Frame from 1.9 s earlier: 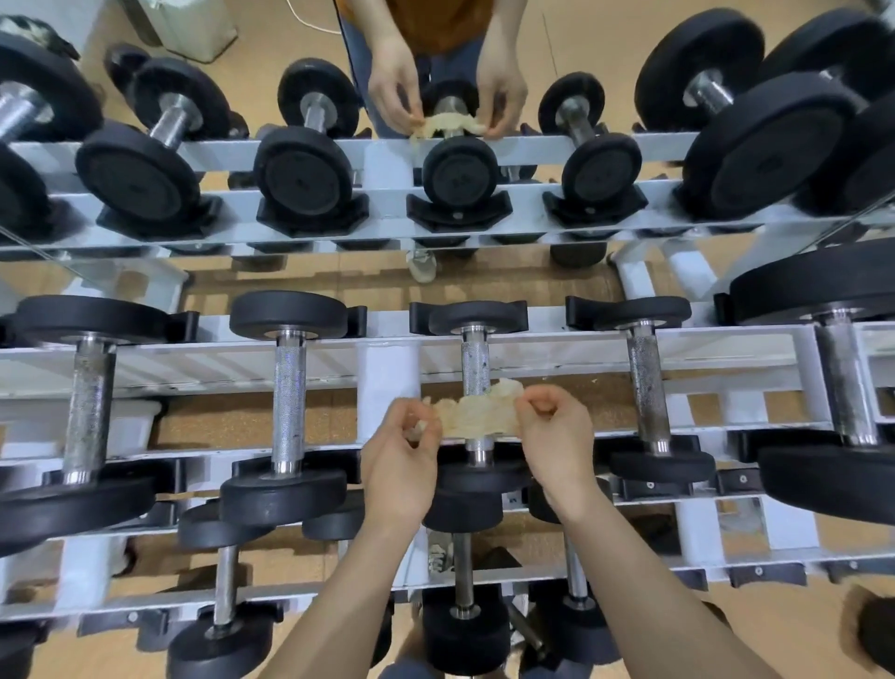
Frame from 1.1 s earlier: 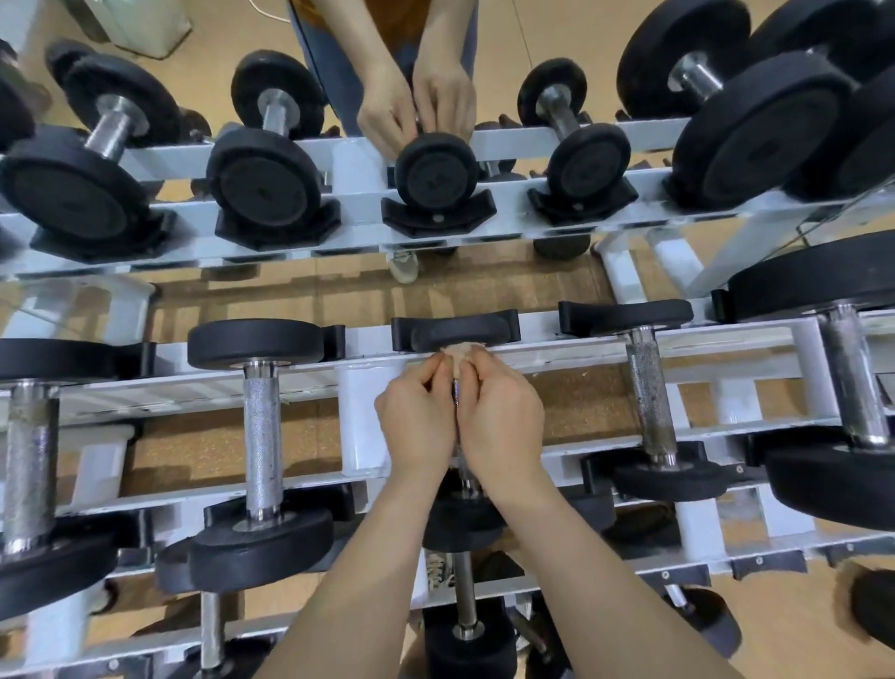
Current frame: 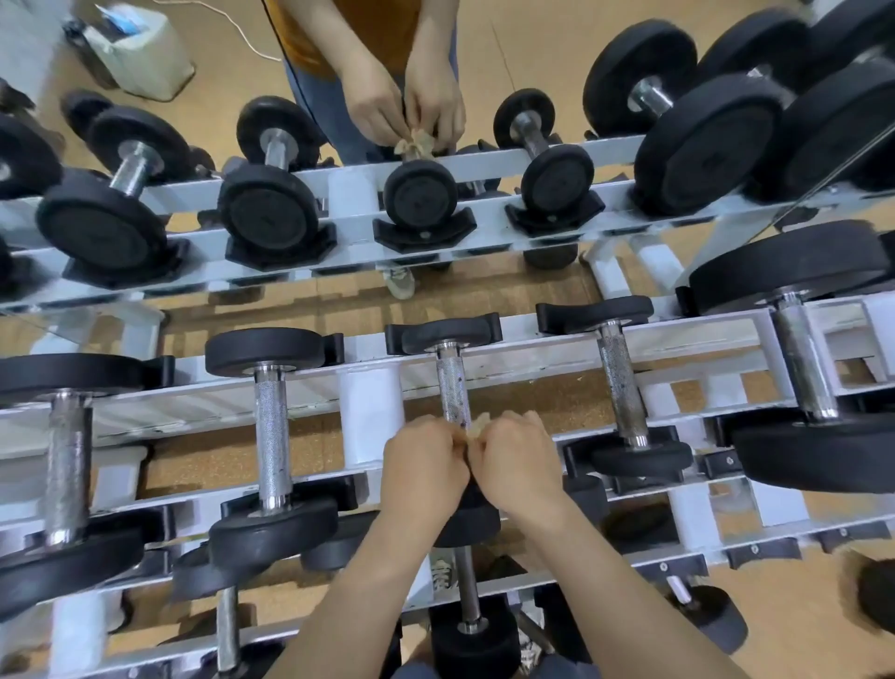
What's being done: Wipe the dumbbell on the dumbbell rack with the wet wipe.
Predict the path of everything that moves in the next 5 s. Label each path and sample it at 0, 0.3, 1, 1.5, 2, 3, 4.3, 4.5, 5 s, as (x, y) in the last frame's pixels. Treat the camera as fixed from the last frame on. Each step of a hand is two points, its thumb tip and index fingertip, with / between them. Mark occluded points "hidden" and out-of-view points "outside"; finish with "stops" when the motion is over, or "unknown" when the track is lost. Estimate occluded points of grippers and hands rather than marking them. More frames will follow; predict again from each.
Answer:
yellowish wet wipe: (475, 427) (502, 449) (597, 490) (682, 468) (614, 421) (616, 374) (600, 386) (607, 396) (619, 339)
left hand: (455, 441)/(468, 445) (480, 450)/(484, 465) (564, 529)/(588, 517) (599, 471)/(637, 457) (592, 448)/(602, 420) (637, 477)/(638, 464) (657, 474)/(646, 433) (649, 468)/(640, 429) (637, 468)/(637, 433)
right hand: (481, 434)/(484, 450) (504, 460)/(502, 479) (602, 513)/(571, 481) (730, 455)/(728, 448) (623, 408)/(631, 416) (608, 411)/(582, 383) (599, 376)/(592, 369) (606, 380)/(600, 371) (640, 325)/(622, 331)

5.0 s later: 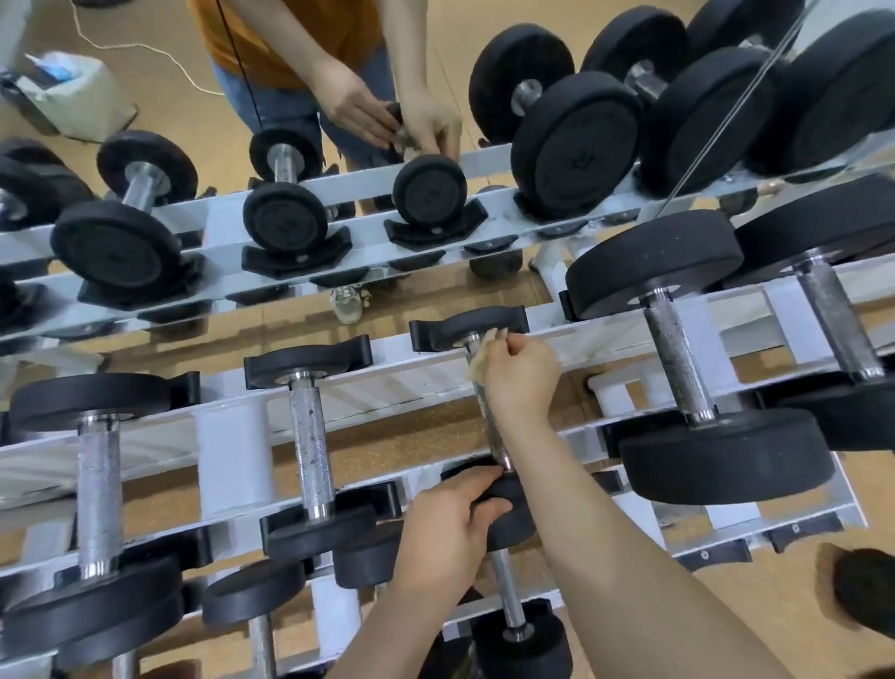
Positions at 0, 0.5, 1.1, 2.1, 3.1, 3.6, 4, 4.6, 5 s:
yellowish wet wipe: (485, 353) (479, 351) (486, 381) hidden (507, 444) (502, 454) (505, 433) (497, 412) (463, 360)
left hand: (500, 494)/(504, 454) (497, 492)/(508, 454) (487, 326)/(478, 316) (480, 319)/(487, 295) (508, 451)/(511, 461) (486, 462)/(494, 460) (482, 449)/(483, 442) (479, 433)/(494, 426) (506, 467)/(511, 457)
right hand: (505, 337)/(488, 345) (500, 340)/(491, 361) (491, 412)/(487, 400) (486, 395)/(471, 362) (528, 462)/(498, 457) (520, 452)/(505, 446) (500, 433)/(513, 423) (488, 419)/(499, 424) (475, 380)/(463, 369)

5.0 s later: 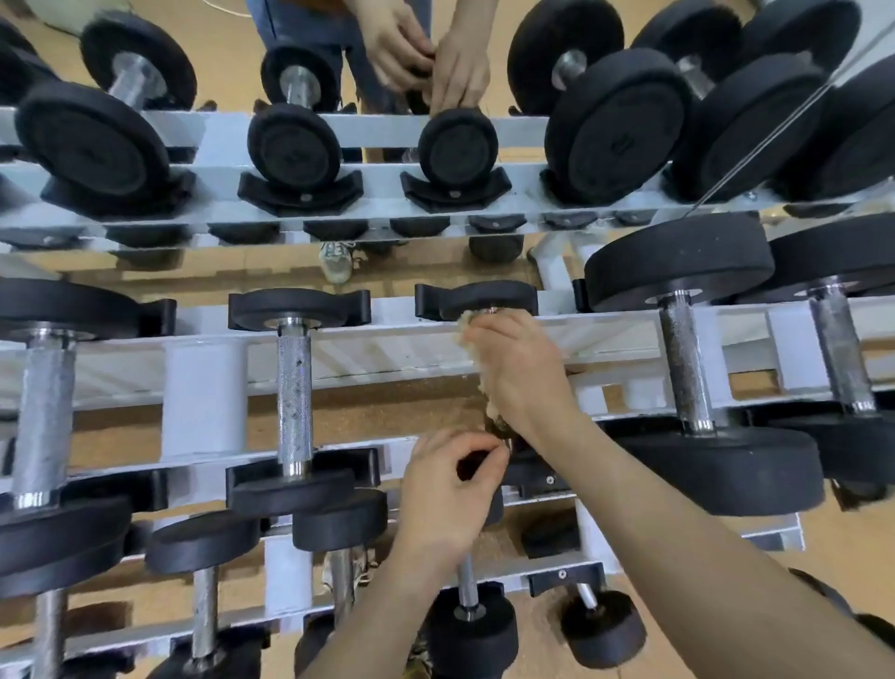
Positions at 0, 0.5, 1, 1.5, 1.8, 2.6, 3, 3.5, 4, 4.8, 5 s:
yellowish wet wipe: (470, 333) (464, 337) (504, 330) (487, 427) (497, 430) (469, 507) outside outside outside outside (756, 371)
left hand: (502, 449)/(508, 440) (506, 467)/(508, 442) (500, 466)/(505, 443) (501, 470)/(505, 447) (499, 469)/(492, 445) (512, 524)/(481, 455) outside outside outside (879, 458)/outside (805, 465)/(760, 434)
right hand: (480, 355)/(468, 342) (487, 342)/(475, 337) (497, 346)/(491, 343) (501, 442)/(493, 443) (505, 437)/(495, 440) (480, 514)/(476, 494) outside outside outside (883, 446)/outside (770, 381)/(753, 375)

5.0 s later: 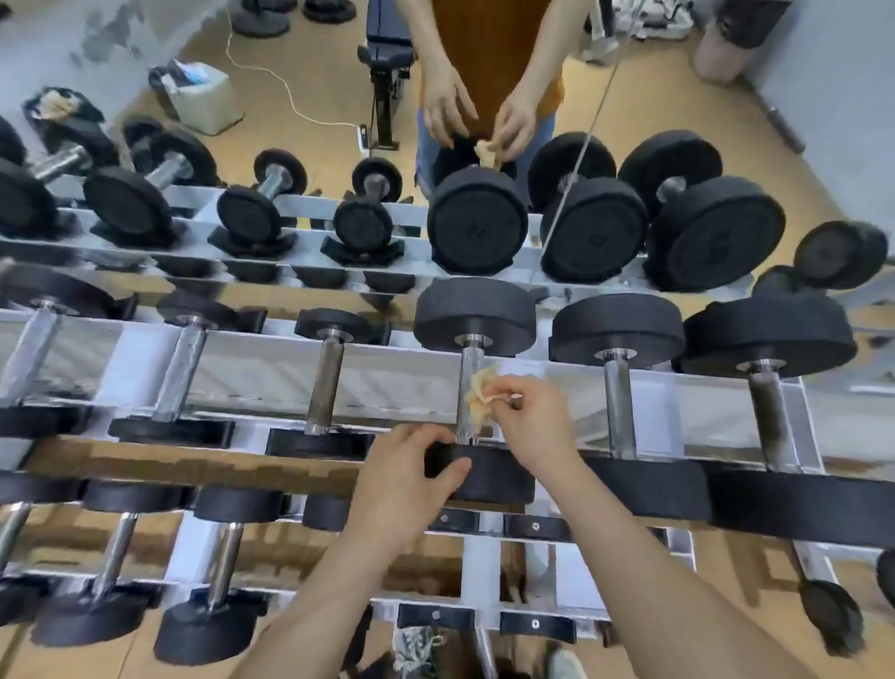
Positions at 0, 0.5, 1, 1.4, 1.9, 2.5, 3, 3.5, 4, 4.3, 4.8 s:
yellowish wet wipe: (484, 393) (455, 388) (460, 371) (458, 366) (487, 353) (463, 356) (455, 390) (477, 352) (461, 415) (452, 427) (478, 427)
left hand: (466, 456)/(456, 434) (465, 461)/(452, 433) (472, 457)/(453, 427) (474, 454)/(454, 426) (474, 455)/(450, 425) (473, 455)/(449, 427) (473, 458)/(449, 430) (470, 459)/(449, 432) (476, 428)/(465, 444) (448, 424)/(456, 433) (468, 429)/(457, 436)
right hand: (496, 404)/(480, 396) (469, 387)/(459, 388) (470, 360)/(460, 357) (462, 364)/(462, 360) (486, 355)/(478, 358) (470, 376)/(450, 374) (459, 380)/(447, 382) (475, 348)/(483, 346) (475, 415)/(481, 414) (453, 435)/(451, 443) (485, 440)/(480, 436)

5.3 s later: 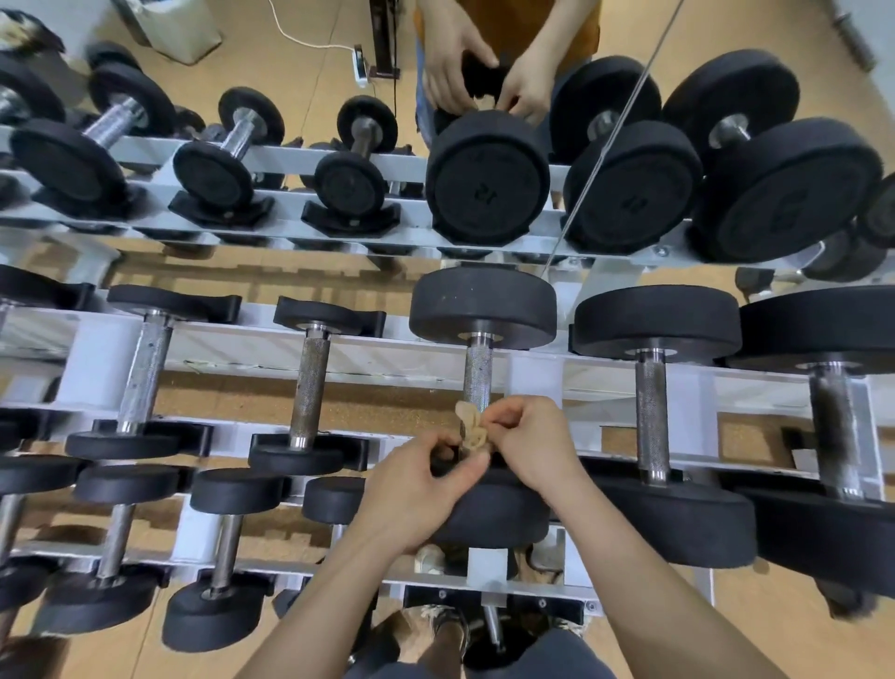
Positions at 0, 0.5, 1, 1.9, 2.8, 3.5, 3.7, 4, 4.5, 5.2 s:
yellowish wet wipe: (471, 427) (477, 393) (481, 374) (451, 447) (483, 453) (487, 431) (475, 409) (479, 398) (471, 371) (483, 352)
left hand: (489, 453)/(467, 440) (448, 394)/(445, 409) (478, 379)/(483, 379) (451, 446)/(460, 443) (484, 452)/(464, 463) (487, 422)/(478, 422) (467, 403)/(462, 411) (430, 378)/(425, 382) (456, 360)/(469, 363) (471, 331)/(470, 340)
right hand: (481, 428)/(476, 427) (519, 379)/(521, 376) (484, 368)/(486, 366) (462, 431)/(452, 434) (479, 457)/(482, 446) (509, 366)/(506, 408) (484, 422)/(497, 407) (531, 397)/(537, 383) (490, 336)/(482, 359) (491, 345)/(499, 353)

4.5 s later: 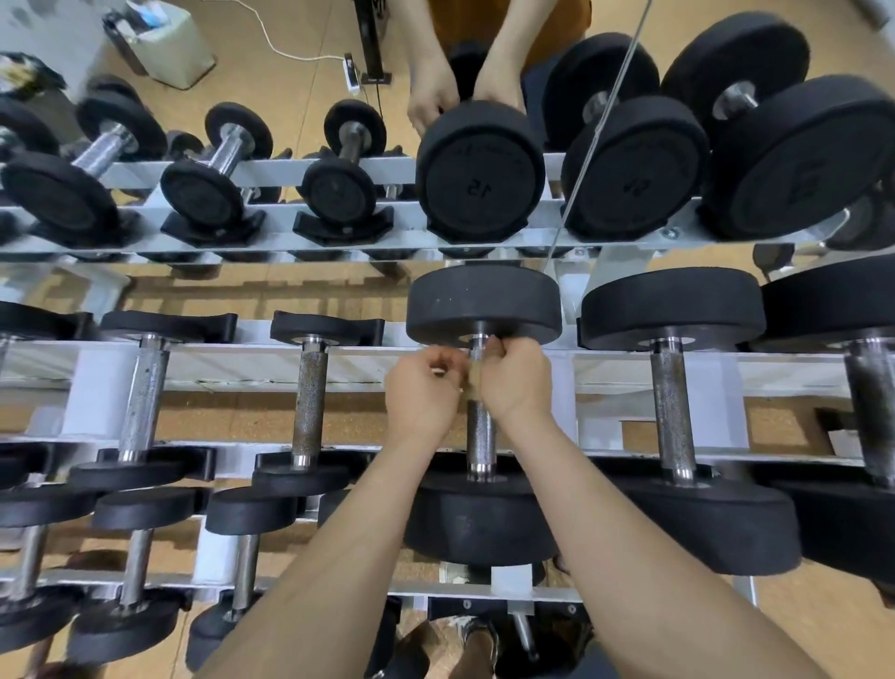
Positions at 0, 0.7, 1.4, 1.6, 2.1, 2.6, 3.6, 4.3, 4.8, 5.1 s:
yellowish wet wipe: (474, 375) (486, 355) (479, 368) (480, 401) (486, 463) (443, 453) hidden (497, 355) (502, 447) (479, 436)
left hand: (458, 365)/(471, 367) (471, 333)/(471, 343) (470, 365)/(471, 374) (476, 396)/(472, 407) (489, 467)/(479, 478) (462, 468)/(436, 454) (456, 473)/(432, 445) (462, 477)/(453, 465) (472, 473)/(467, 470) (474, 474)/(468, 471)
right hand: (492, 337)/(485, 362) (494, 347)/(503, 354) (494, 379)/(488, 382) (499, 403)/(494, 406) (470, 437)/(494, 445) (478, 460)/(451, 467) (496, 440)/(470, 455) (497, 364)/(487, 371) (503, 427)/(492, 444) (477, 413)/(495, 432)

